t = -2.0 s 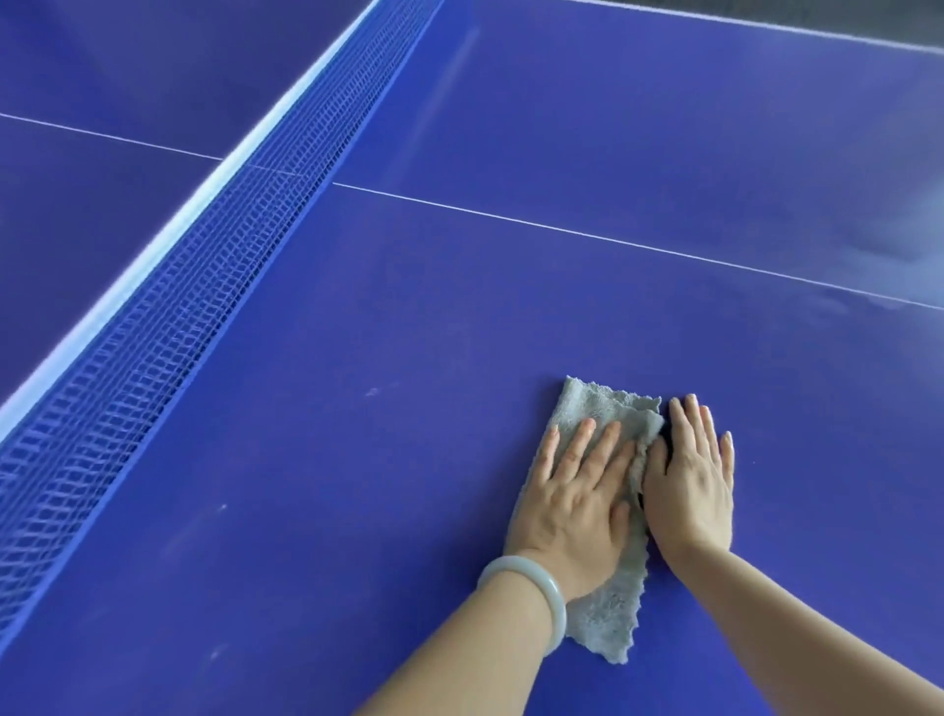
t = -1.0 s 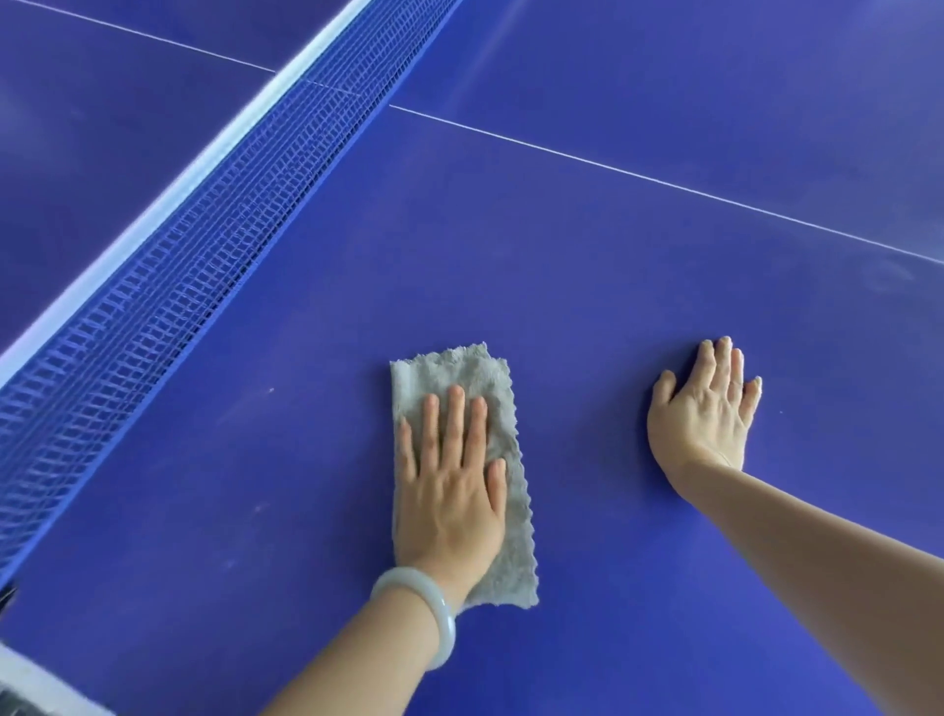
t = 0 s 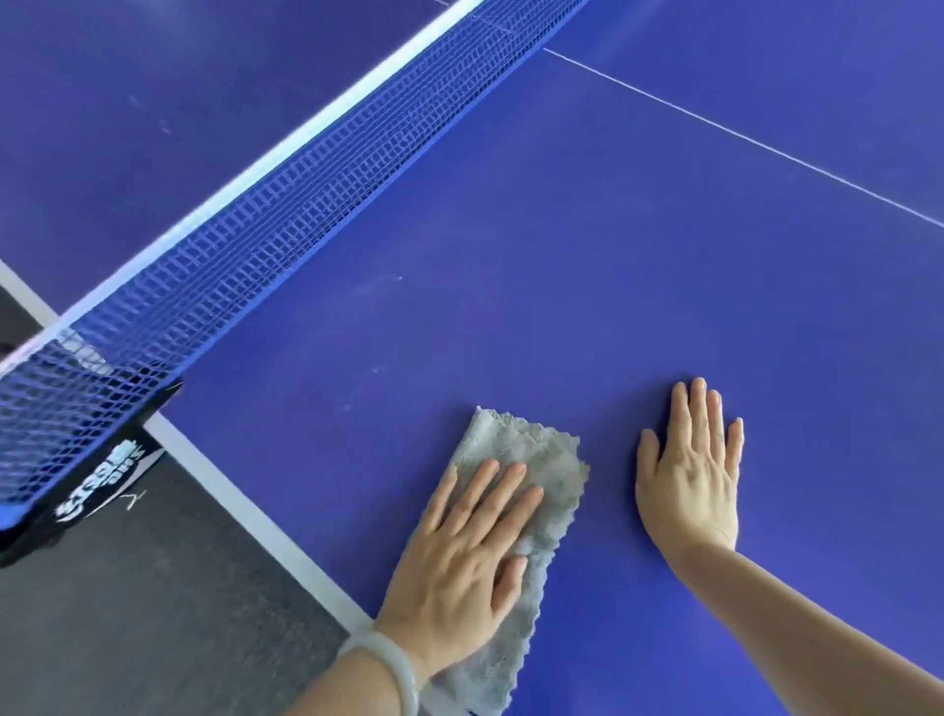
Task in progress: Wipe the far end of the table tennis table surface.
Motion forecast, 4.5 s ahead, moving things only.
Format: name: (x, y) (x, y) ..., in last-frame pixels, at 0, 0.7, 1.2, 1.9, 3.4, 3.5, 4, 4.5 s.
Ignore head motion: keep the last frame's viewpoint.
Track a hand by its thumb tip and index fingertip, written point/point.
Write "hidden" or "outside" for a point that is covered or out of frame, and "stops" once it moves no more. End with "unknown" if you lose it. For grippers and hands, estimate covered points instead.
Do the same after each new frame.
grey cleaning cloth: (494, 549) (384, 517) (496, 580) (281, 441) (238, 454) (237, 454) (262, 437) (255, 413)
left hand: (514, 552)/(527, 486) (400, 516)/(409, 452) (534, 582)/(531, 504) (300, 427)/(295, 375) (253, 420)/(192, 396) (255, 422)/(190, 401) (281, 396)/(228, 376) (264, 369)/(200, 351)
right hand: (657, 435)/(688, 391) (656, 434)/(691, 392) (652, 435)/(690, 391) (469, 449)/(506, 402) (331, 393)/(334, 344) stops

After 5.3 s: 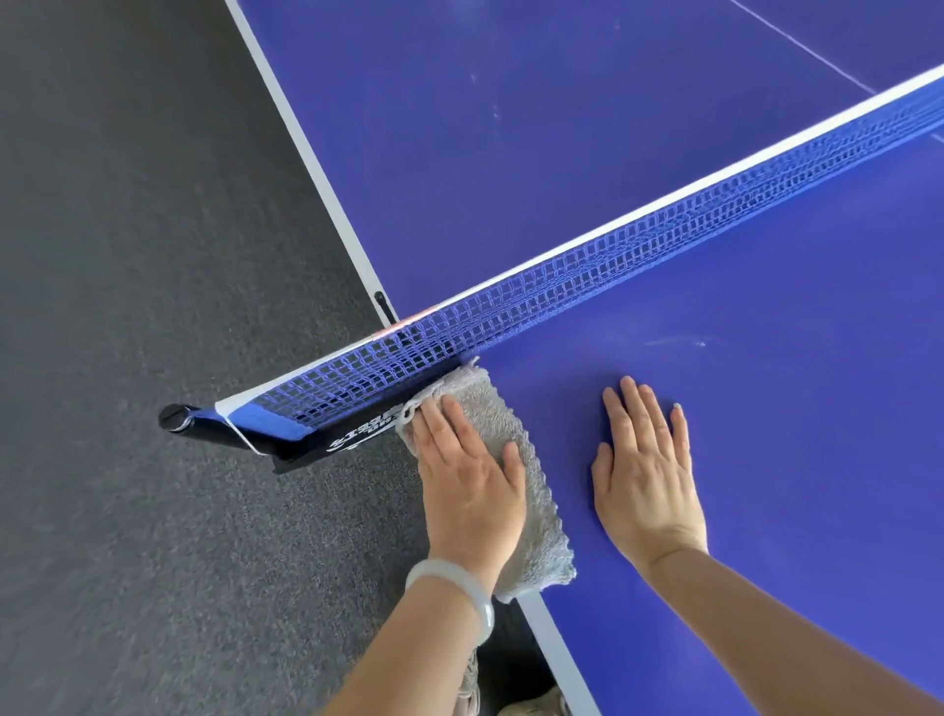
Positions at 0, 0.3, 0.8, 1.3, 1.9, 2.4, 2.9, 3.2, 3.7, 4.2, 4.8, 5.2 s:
grey cleaning cloth: (488, 480) (567, 452) (590, 438) (587, 404) (666, 481) (705, 616) (737, 560) (865, 494) (897, 353) (806, 283) (928, 361) (889, 355)
left hand: (504, 439)/(438, 401) (601, 420)/(550, 363) (510, 389)/(527, 335) (510, 385)/(518, 331) (507, 390)/(518, 344) (515, 393)/(515, 348) (659, 330)/(661, 284) (655, 328)/(657, 285) (638, 327)/(658, 285) (640, 326)/(644, 279) (639, 357)/(674, 316) (788, 257)/(792, 214)
right hand: (611, 445)/(615, 397) (650, 428)/(656, 378) (549, 405)/(554, 353) (549, 377)/(547, 328) (626, 448)/(635, 393) (651, 574)/(668, 507) (689, 525)/(694, 463) (824, 445)/(848, 396) (865, 317)/(889, 278) (768, 253)/(767, 215) (889, 326)/(910, 289) (837, 339)/(825, 295)

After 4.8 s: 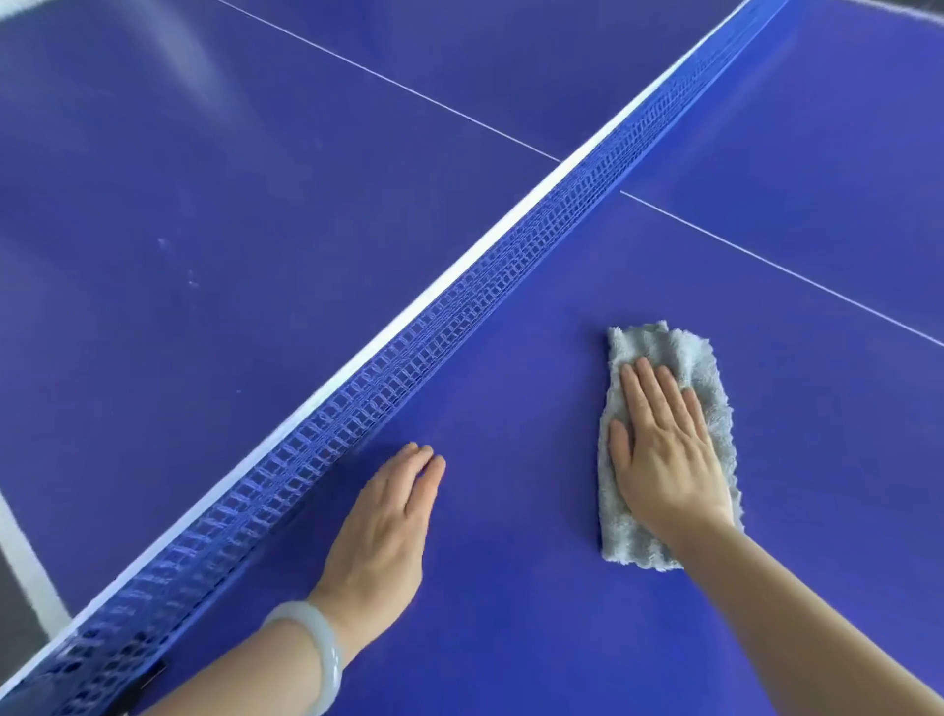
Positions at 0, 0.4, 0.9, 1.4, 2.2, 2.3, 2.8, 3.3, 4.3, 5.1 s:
grey cleaning cloth: (668, 444) (632, 452) (603, 322) (626, 301) (762, 418) (767, 422) (864, 473) outside outside outside
left hand: (406, 531)/(430, 468) (521, 365)/(513, 317) (520, 368)/(516, 317) (515, 366)/(514, 316) (515, 367)/(511, 324) (512, 366)/(508, 324) (513, 377)/(519, 337) (728, 470)/(715, 408) (718, 471)/(712, 411) (792, 543)/(783, 492)
right hand: (623, 420)/(634, 366) (584, 448)/(564, 398) (557, 299)/(558, 261) (588, 273)/(621, 244) (724, 383)/(757, 341) (729, 382)/(777, 349) (829, 429)/(875, 392) (906, 432)/(923, 385) outside outside

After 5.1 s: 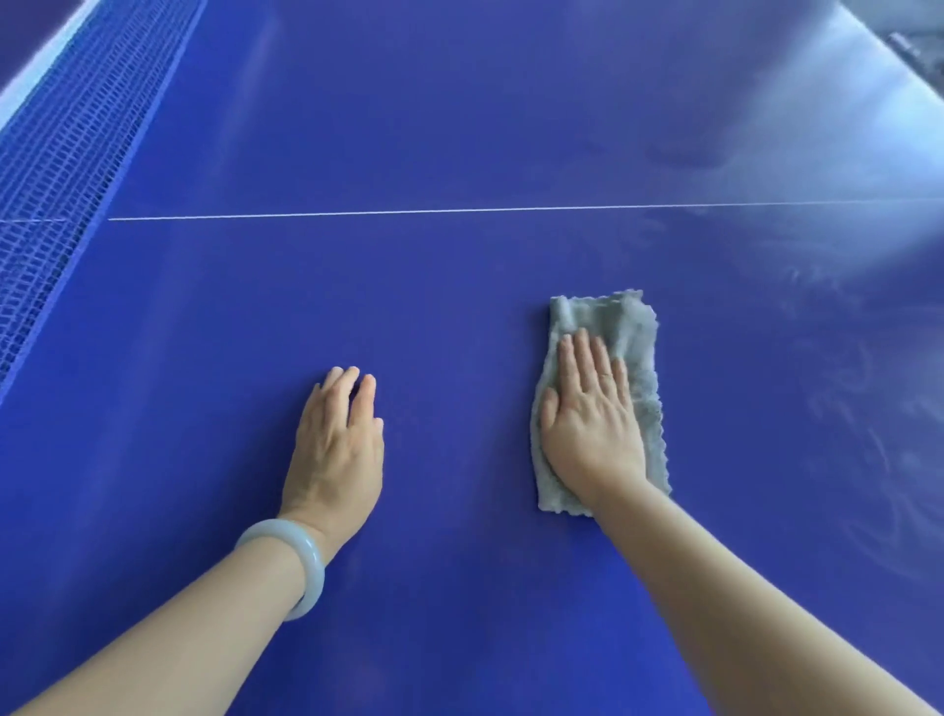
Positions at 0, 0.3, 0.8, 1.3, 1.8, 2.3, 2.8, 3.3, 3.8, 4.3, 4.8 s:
grey cleaning cloth: (600, 404) (723, 423) (564, 325) (645, 301) (833, 429) outside outside (828, 709) outside outside outside
left hand: (366, 424)/(353, 390) (503, 396)/(490, 351) (503, 393)/(490, 351) (505, 390)/(491, 351) (501, 392)/(492, 349) (605, 525)/(597, 462) (619, 538)/(602, 466) (612, 537)/(606, 483) (830, 476)/(804, 416) (818, 378)/(800, 332) (863, 346)/(843, 299)
right hand: (558, 385)/(578, 333) (679, 409)/(679, 355) (530, 317)/(516, 276) (609, 284)/(633, 250) (790, 399)/(822, 362) (913, 583)/(936, 527) outside/(817, 622) (765, 695)/(756, 609) outside outside outside

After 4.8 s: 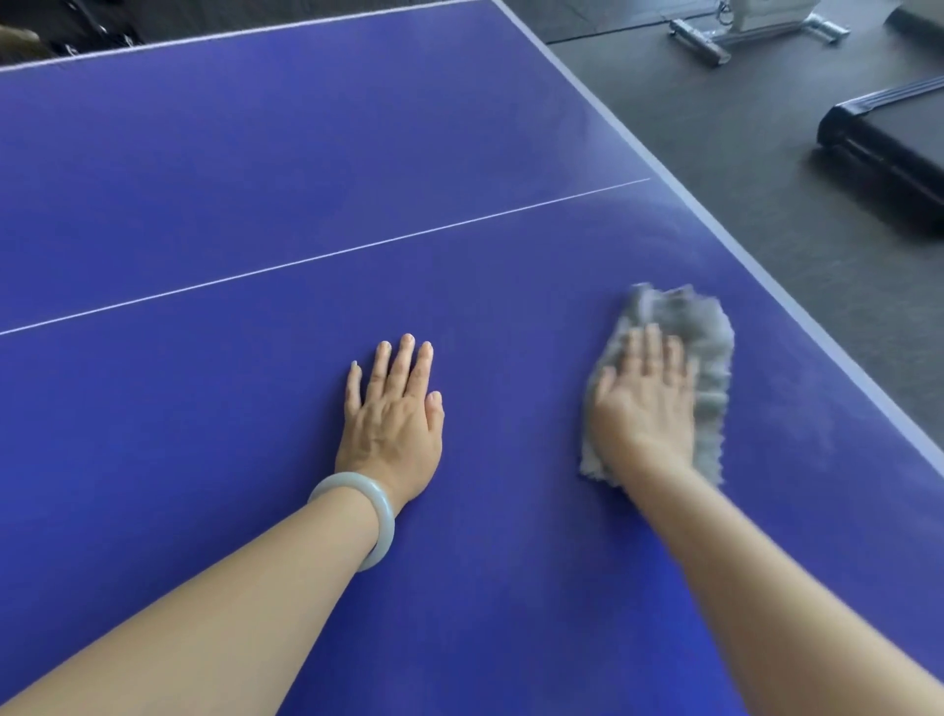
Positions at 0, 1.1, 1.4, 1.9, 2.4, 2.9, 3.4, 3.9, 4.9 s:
grey cleaning cloth: (662, 387) (607, 351) (720, 425) (663, 244) (793, 378) outside outside outside hidden
left hand: (428, 392)/(418, 340) (439, 365)/(423, 319) (462, 393)/(443, 352) (582, 425)/(563, 371) (574, 421)/(558, 367) (661, 617)/(643, 529) outside/(731, 674) outside unknown
right hand: (612, 367)/(640, 327) (564, 341)/(566, 299) (662, 408)/(673, 354) (621, 236)/(626, 209) (747, 357)/(776, 323) outside outside outside unknown

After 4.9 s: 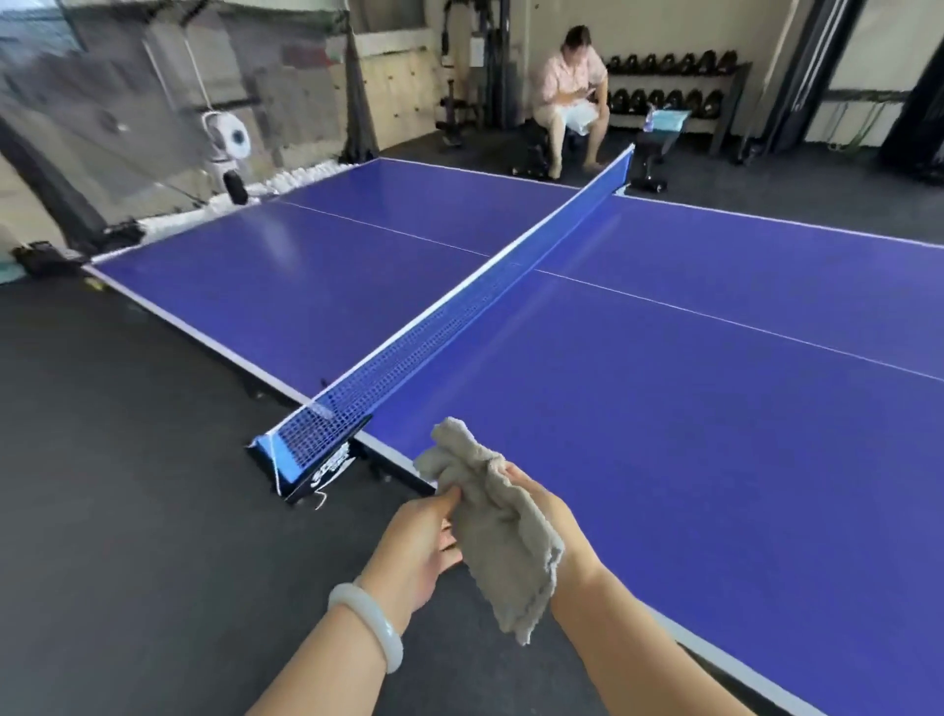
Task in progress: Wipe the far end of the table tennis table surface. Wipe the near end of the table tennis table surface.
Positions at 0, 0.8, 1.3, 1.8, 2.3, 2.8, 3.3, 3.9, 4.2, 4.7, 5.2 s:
grey cleaning cloth: (497, 524) (186, 509) (141, 424) (265, 370) (333, 350) (353, 378) (355, 370) (341, 376) (378, 372) (361, 354) (370, 333)
left hand: (461, 485)/(481, 489) (115, 501)/(126, 520) (102, 427)/(108, 414) (251, 366)/(269, 335) (325, 338)/(343, 315) (341, 344)/(362, 332) (343, 346)/(367, 341) (341, 342)/(366, 335) (359, 310)/(374, 302) stops
right hand: (494, 468)/(463, 471) (219, 457)/(221, 471) (172, 396)/(163, 397) (293, 348)/(295, 345) (349, 347)/(378, 329) (368, 360)/(391, 350) (368, 352)/(394, 349) (350, 358)/(380, 359) (392, 353)/(417, 355) (366, 344)/(387, 331) (371, 323)/(390, 312)

